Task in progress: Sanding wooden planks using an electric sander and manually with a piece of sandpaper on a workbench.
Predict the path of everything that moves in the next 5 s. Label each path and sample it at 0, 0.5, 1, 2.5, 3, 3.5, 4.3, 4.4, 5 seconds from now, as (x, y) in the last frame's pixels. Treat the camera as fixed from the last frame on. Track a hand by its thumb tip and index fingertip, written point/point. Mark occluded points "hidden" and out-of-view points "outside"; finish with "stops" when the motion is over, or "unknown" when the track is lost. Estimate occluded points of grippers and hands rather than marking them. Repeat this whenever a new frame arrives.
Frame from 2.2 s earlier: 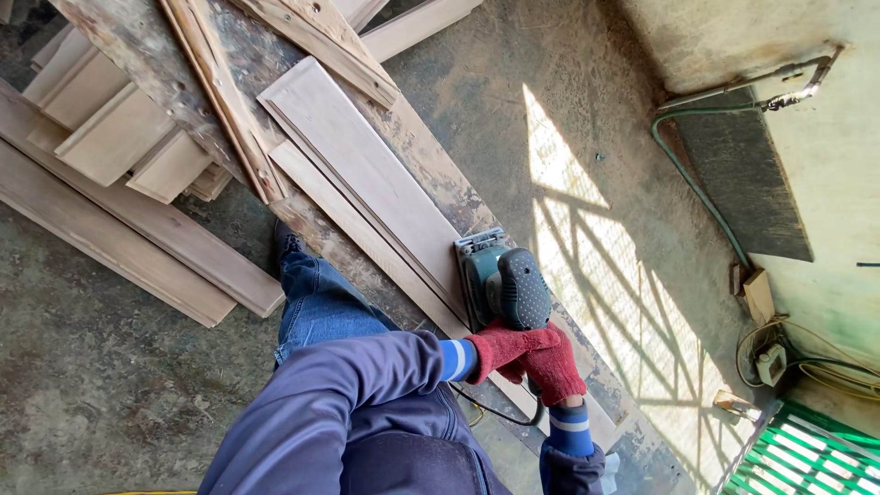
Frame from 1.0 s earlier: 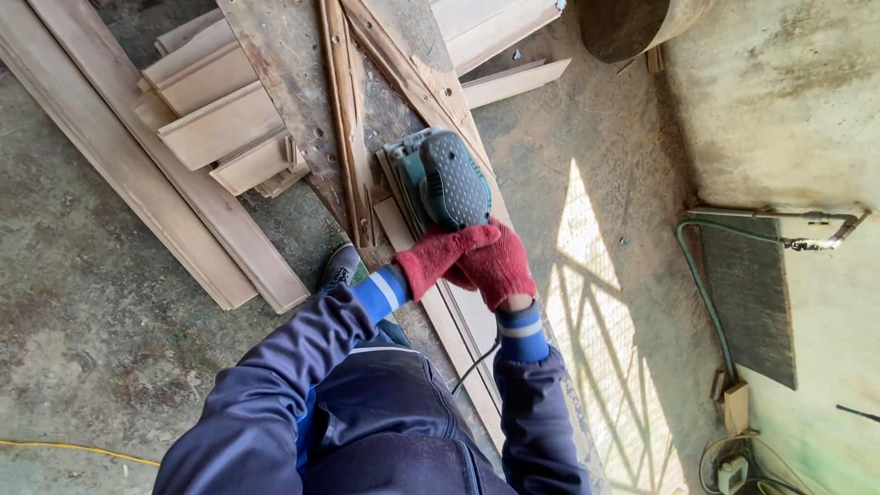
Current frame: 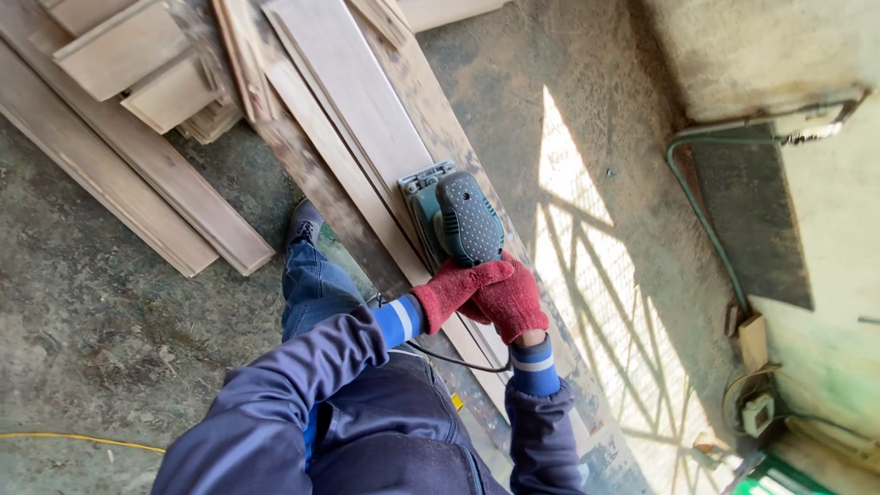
teal and black electric sander: (457, 217) (529, 335) (519, 319) (463, 226) (518, 317) (535, 361) (449, 239) (442, 236) (498, 310)
left hand: (515, 265)/(485, 261) (580, 389)/(550, 398) (575, 386)/(549, 382) (520, 275)/(491, 272) (571, 373)/(535, 376) (588, 421)/(552, 418) (505, 281)/(486, 278) (491, 273)/(477, 270) (523, 353)/(518, 349)
right hand: (467, 267)/(482, 261) (541, 385)/(546, 382) (536, 374)/(540, 372) (478, 283)/(491, 280) (532, 376)/(541, 374) (544, 410)/(546, 417) (484, 289)/(478, 270) (471, 287)/(471, 263) (534, 371)/(519, 345)

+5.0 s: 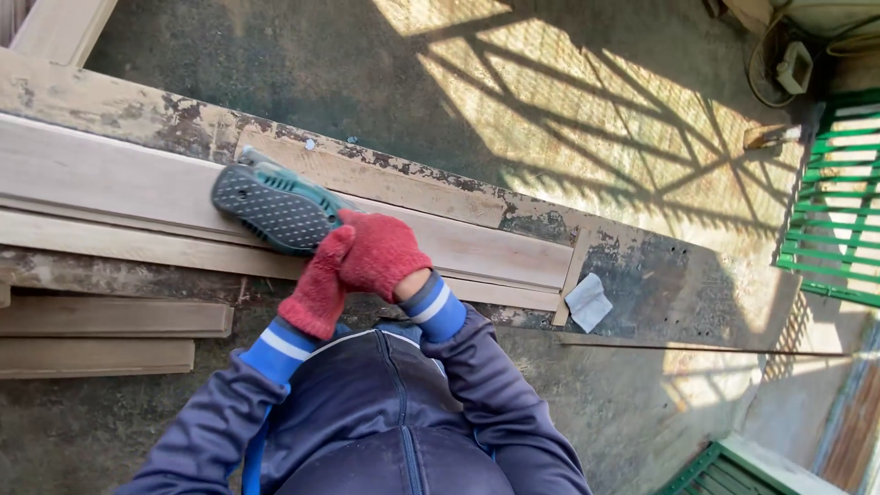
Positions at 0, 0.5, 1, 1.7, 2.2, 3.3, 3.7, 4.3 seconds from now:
teal and black electric sander: (278, 206) (420, 235) (479, 230) (359, 223) (359, 249) (518, 253) (453, 249) (535, 244)
left hand: (347, 224)/(360, 223) (489, 246)/(486, 253) (540, 257)/(544, 282) (433, 233)/(423, 240) (438, 252)/(433, 254) (573, 286)/(570, 316) (551, 261)/(527, 278) (582, 273)/(578, 311)
right hand: (338, 235)/(335, 221) (474, 266)/(461, 251) (527, 264)/(521, 254) (408, 262)/(406, 245) (407, 278)/(409, 266) (563, 293)/(562, 292) (510, 285)/(498, 269) (570, 296)/(573, 283)

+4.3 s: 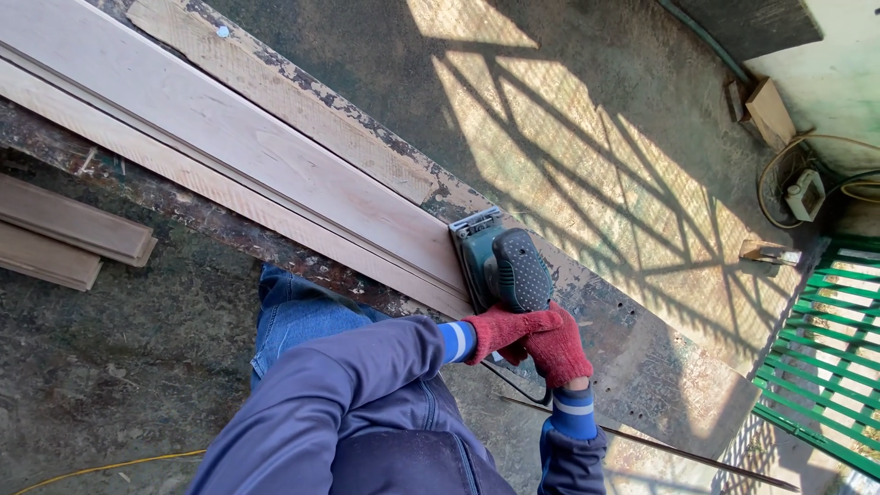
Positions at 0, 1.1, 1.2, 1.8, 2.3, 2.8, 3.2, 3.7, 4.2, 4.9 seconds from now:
teal and black electric sander: (505, 265) (357, 172) (336, 161) (228, 135) (338, 202) (467, 293) (536, 322) (515, 306) (417, 239) (217, 99)
left hand: (546, 311)/(532, 351) (405, 196)/(417, 231) (407, 200)/(403, 210) (286, 179)/(301, 188) (388, 249)/(393, 256) (520, 356)/(510, 342) (586, 381)/(549, 390) (567, 359)/(533, 365) (460, 282)/(469, 310) (264, 124)/(297, 154)
right hand: (520, 327)/(530, 317) (380, 232)/(398, 230) (362, 219)/(381, 217) (278, 186)/(288, 185) (376, 258)/(373, 248) (501, 351)/(493, 332) (550, 381)/(550, 375) (529, 363)/(533, 355) (439, 298)/(450, 297) (266, 156)/(287, 156)

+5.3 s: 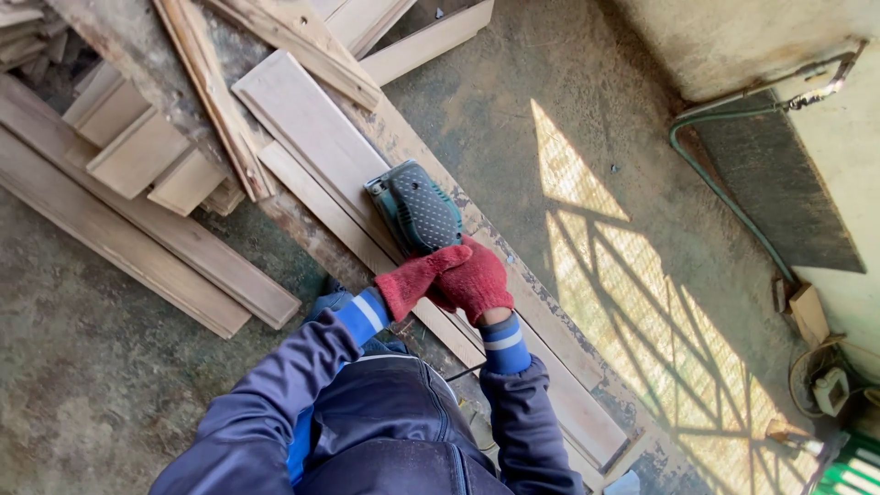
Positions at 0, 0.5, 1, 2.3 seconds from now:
teal and black electric sander: (417, 210) (422, 228) (548, 348) (599, 437)
left hand: (467, 249)/(466, 251) (448, 267)/(453, 273) (574, 392)/(562, 388) (621, 487)/(598, 471)
right hand: (445, 255)/(448, 241) (466, 283)/(455, 271) (581, 411)/(561, 390) outside/(610, 489)

